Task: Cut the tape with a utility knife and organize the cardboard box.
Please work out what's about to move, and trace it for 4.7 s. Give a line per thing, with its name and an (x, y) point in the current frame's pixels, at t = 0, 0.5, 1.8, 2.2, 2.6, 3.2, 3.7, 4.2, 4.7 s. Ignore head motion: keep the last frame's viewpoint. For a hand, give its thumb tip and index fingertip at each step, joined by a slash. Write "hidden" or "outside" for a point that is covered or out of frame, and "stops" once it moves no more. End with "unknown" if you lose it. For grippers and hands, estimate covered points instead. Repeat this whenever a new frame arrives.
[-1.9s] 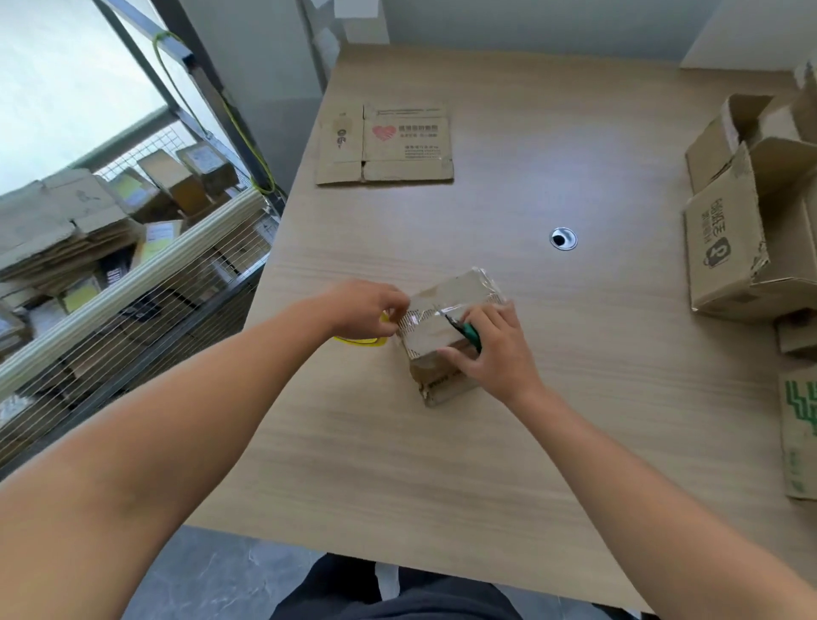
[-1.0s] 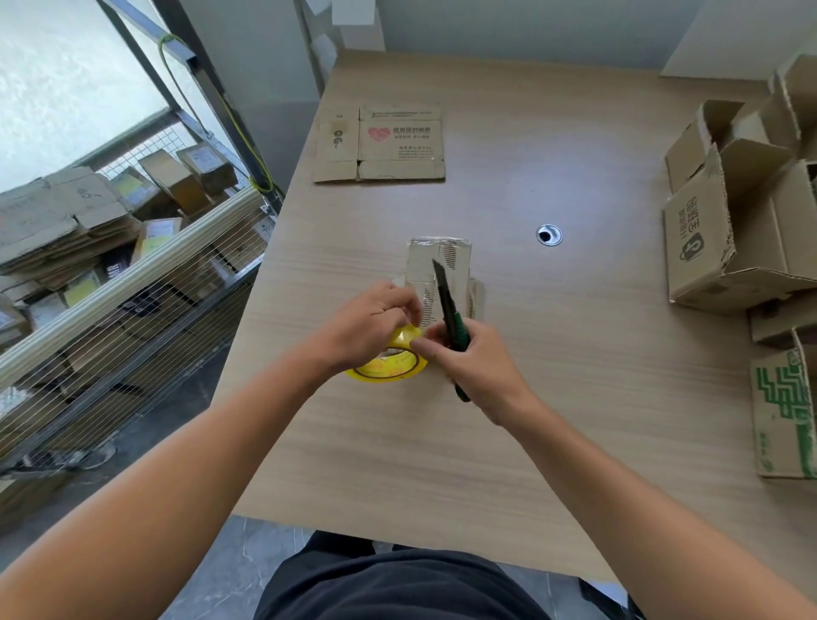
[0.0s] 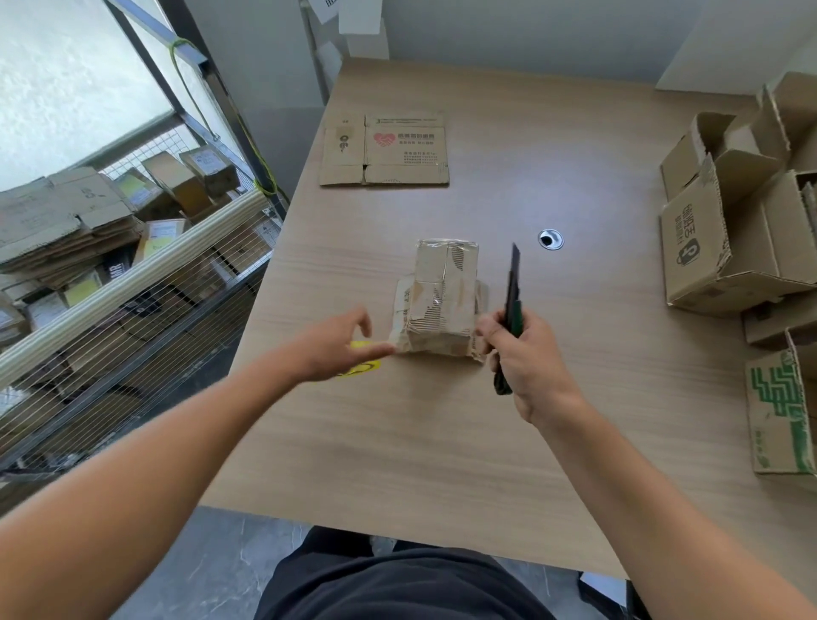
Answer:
small narrow cardboard box: (443, 297) (443, 297) (429, 281) (426, 282) (426, 279) (426, 279) (426, 279) (426, 279) (453, 275)
yellow tape roll: (357, 359) (371, 322) (392, 341) (372, 311) (382, 318) (385, 311) (374, 296) (305, 325) (310, 329)
green utility knife: (511, 320) (500, 334) (427, 311) (444, 316) (471, 308) (419, 356) (412, 364) (368, 366) (362, 382)
left hand: (393, 343)/(368, 338) (391, 316)/(403, 281) (407, 324)/(403, 329) (391, 312)/(403, 278) (405, 310)/(427, 275) (403, 309)/(429, 278) (391, 301)/(410, 258) (334, 350)/(334, 317) (438, 272)/(440, 264)
right hand: (481, 319)/(490, 325) (482, 328)/(477, 341) (427, 315)/(420, 293) (426, 312)/(425, 289) (446, 292)/(448, 302) (402, 334)/(403, 349) (393, 363)/(401, 366) (343, 373)/(368, 357) (461, 292)/(500, 290)

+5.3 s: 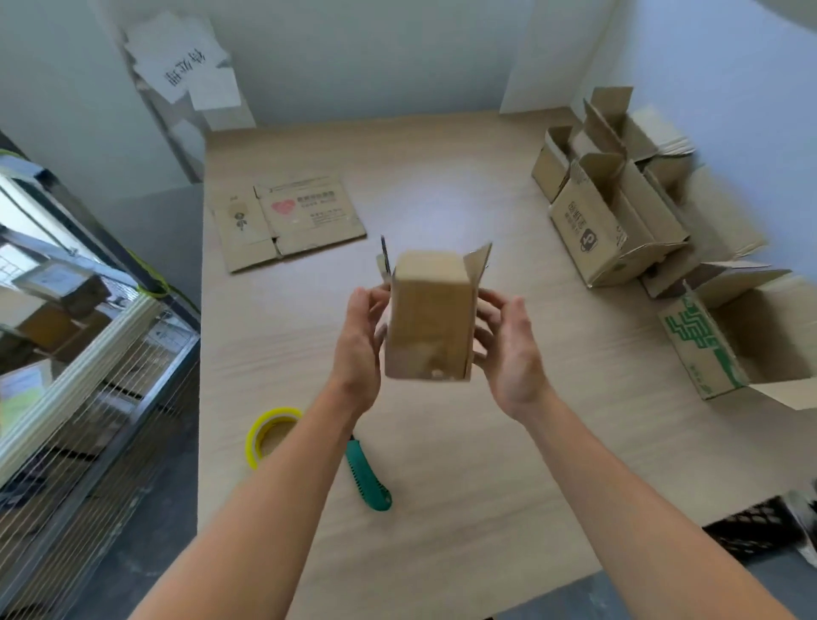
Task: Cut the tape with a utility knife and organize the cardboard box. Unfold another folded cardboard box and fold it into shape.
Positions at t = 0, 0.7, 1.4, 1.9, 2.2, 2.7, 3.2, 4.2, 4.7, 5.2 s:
small narrow cardboard box: (431, 316) (442, 339) (440, 290) (498, 194) (531, 173) (526, 180) stops
cardboard box with red heart logo: (287, 221) (287, 221) (287, 221) (287, 221) (287, 221) (292, 218) (356, 272) (521, 383) (513, 389) (503, 373)
left hand: (365, 289)/(400, 302) (458, 386)/(406, 324) (452, 273)/(434, 242) (479, 193)/(488, 191) (521, 162)/(518, 173) (277, 217)/(232, 219) (322, 256)/(274, 270) (445, 364)/(446, 352) (452, 368)/(431, 349) (438, 365)/(437, 366)
right hand: (512, 293)/(472, 294) (467, 387)/(484, 321) (475, 307)/(468, 319) (556, 194)/(561, 175) (569, 177)/(573, 158) (355, 223)/(363, 201) (402, 237)/(423, 241) (548, 372)/(560, 341) (547, 350)/(542, 332) (531, 342)/(517, 331)

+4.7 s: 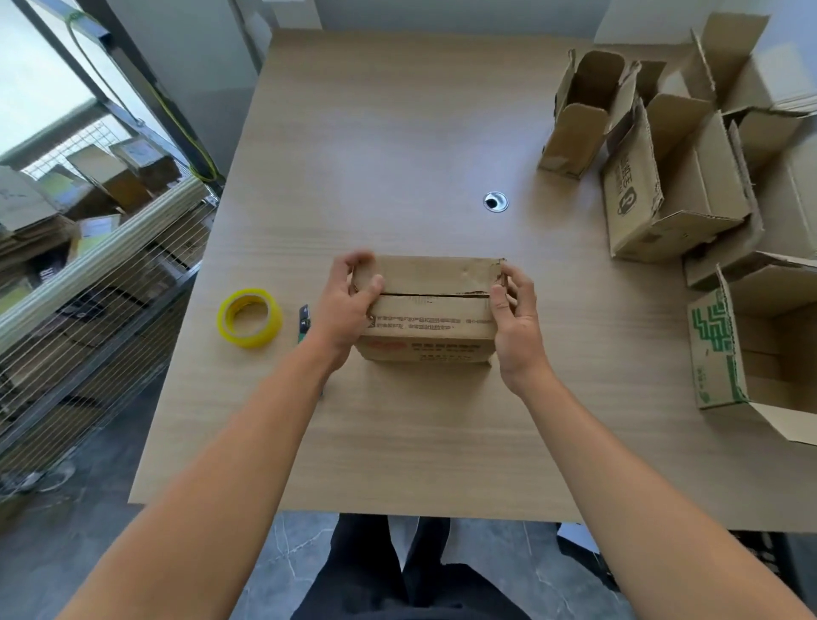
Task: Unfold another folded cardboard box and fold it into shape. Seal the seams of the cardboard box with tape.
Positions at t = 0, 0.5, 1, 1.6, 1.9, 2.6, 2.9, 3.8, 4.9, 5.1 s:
cardboard box with red heart logo: (428, 308) (422, 297) (416, 339) (404, 311) (401, 314) (406, 328) (406, 328) (406, 328) (406, 328) (405, 341)
yellow tape roll: (249, 317) (249, 317) (249, 317) (249, 315) (336, 256) (377, 275) (356, 268) (368, 280) (364, 289) (366, 290)
left hand: (383, 277)/(373, 257) (370, 270)/(388, 281) (371, 313)/(373, 311) (261, 341)/(254, 331) (346, 292)/(343, 281) (376, 309)/(380, 296) (384, 289)/(361, 283) (388, 297)/(361, 293) (391, 310)/(361, 310) (392, 318)/(360, 311)
right hand: (493, 288)/(495, 269) (480, 277)/(472, 264) (472, 330)/(481, 307) (376, 316)/(390, 276) (403, 299)/(415, 267) (411, 290)/(411, 289) (425, 296)/(421, 298) (492, 336)/(497, 346) (516, 335)/(525, 328) (439, 309)/(457, 281)

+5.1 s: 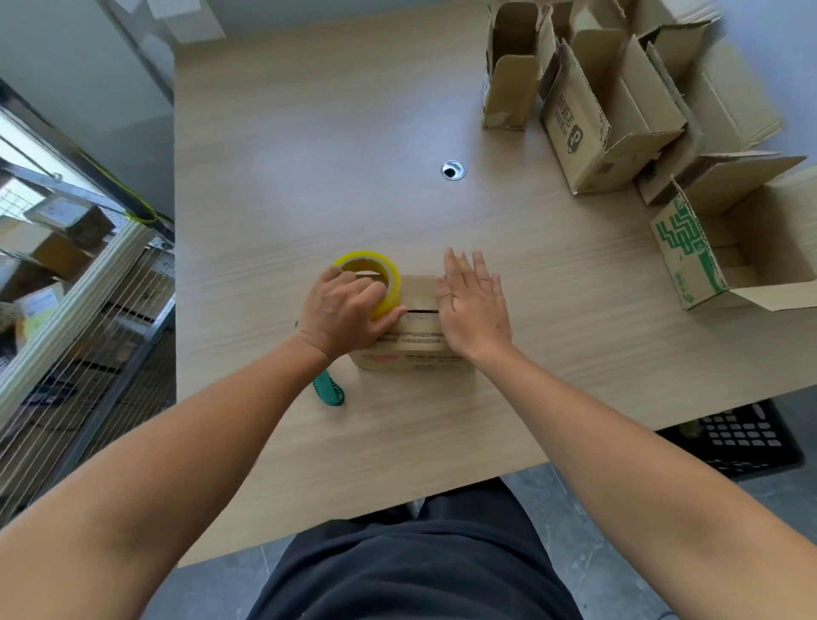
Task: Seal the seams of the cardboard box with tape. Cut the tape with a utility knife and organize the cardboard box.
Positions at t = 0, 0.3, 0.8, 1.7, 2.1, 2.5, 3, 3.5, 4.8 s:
cardboard box with red heart logo: (416, 322) (404, 327) (405, 328) (409, 316) (413, 298) (408, 290) (408, 290) (408, 290) (414, 278)
yellow tape roll: (365, 283) (312, 288) (311, 332) (285, 369) (309, 328) (311, 317) (316, 317) (316, 312) (330, 275)
green utility knife: (324, 381) (324, 381) (324, 381) (324, 381) (324, 381) (324, 381) (336, 383) (353, 302) (361, 357)
left hand: (400, 302)/(367, 304) (352, 268)/(302, 274) (344, 318)/(309, 324) (323, 338)/(331, 298) (335, 311)/(352, 273) (336, 305)/(354, 266) (336, 306)/(356, 268) (336, 306)/(342, 262) (347, 311)/(334, 270)
right hand: (440, 282)/(449, 251) (431, 282)/(441, 249) (412, 301)/(426, 260) (389, 316)/(391, 276) (394, 292)/(390, 253) (383, 337)/(374, 305) (351, 409)/(352, 384) (342, 299)/(337, 319) (364, 375)/(387, 374)

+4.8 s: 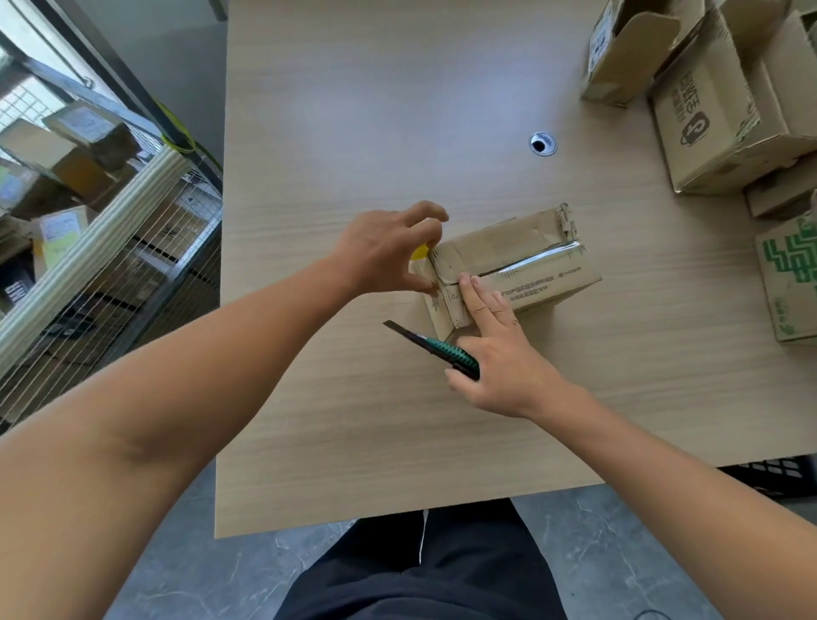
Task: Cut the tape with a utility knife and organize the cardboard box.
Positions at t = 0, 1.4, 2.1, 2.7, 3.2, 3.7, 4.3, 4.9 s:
cardboard box with red heart logo: (511, 268) (458, 234) (458, 234) (458, 234) (465, 227) (479, 218) (471, 212) (476, 204)
yellow tape roll: (416, 252) (439, 364) (444, 419) (409, 312) (391, 257) (420, 263) (384, 260) (402, 284)
green utility knife: (442, 350) (516, 315) (703, 397) (529, 296) (467, 293) (483, 275) (486, 275) (460, 319)
left hand: (431, 296)/(422, 246) (458, 351)/(476, 335) (481, 423)/(465, 397) (412, 273)/(397, 256) (417, 267)/(393, 267) (450, 270)/(430, 275) (409, 256)/(427, 201) (430, 267)/(459, 227)
right hand: (445, 372)/(470, 374) (468, 345)/(474, 356) (616, 385)/(629, 402) (492, 300)/(495, 305) (459, 291)/(468, 268) (468, 274)/(476, 250) (471, 266)/(479, 246) (457, 328)/(461, 351)

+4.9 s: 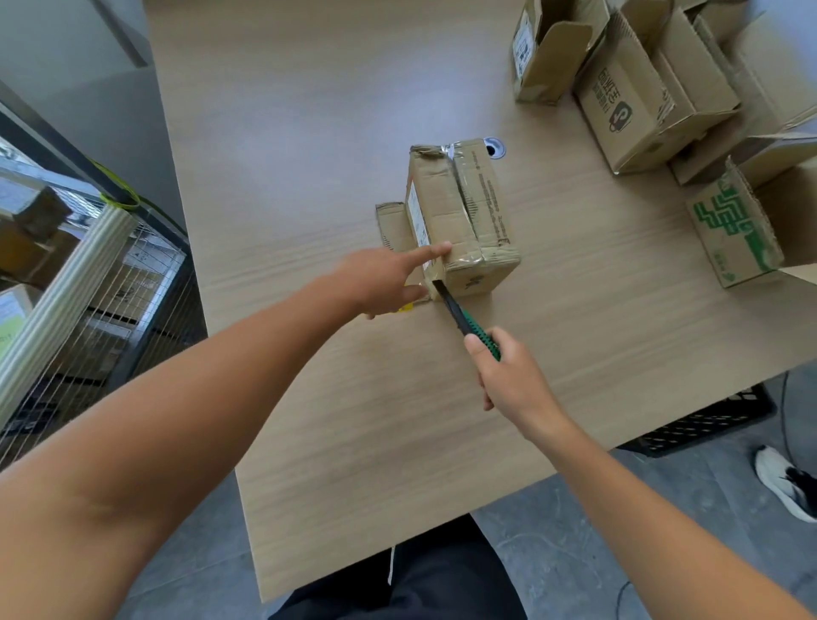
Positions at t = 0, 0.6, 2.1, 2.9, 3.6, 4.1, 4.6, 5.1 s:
cardboard box with red heart logo: (460, 217) (457, 223) (452, 208) (440, 226) (439, 224) (404, 230) stops
yellow tape roll: (403, 304) (372, 311) (350, 225) (342, 171) (379, 269) (361, 296) (384, 297) (338, 287)
green utility knife: (472, 327) (440, 274) (434, 266) (483, 274) (464, 233) (455, 251) (453, 254) (508, 275)
left hand: (427, 283)/(447, 241) (411, 287)/(406, 288) (366, 212)/(359, 226) (355, 164)/(350, 168) (405, 285)/(389, 262) (371, 269)/(393, 262) (392, 286)/(396, 245) (378, 286)/(363, 250)
right hand: (467, 335)/(475, 357) (443, 288)/(436, 296) (424, 262)/(445, 262) (478, 268)/(469, 250) (450, 250)/(451, 237) (409, 268)/(414, 265) (412, 277)/(417, 281) (468, 286)/(471, 291)

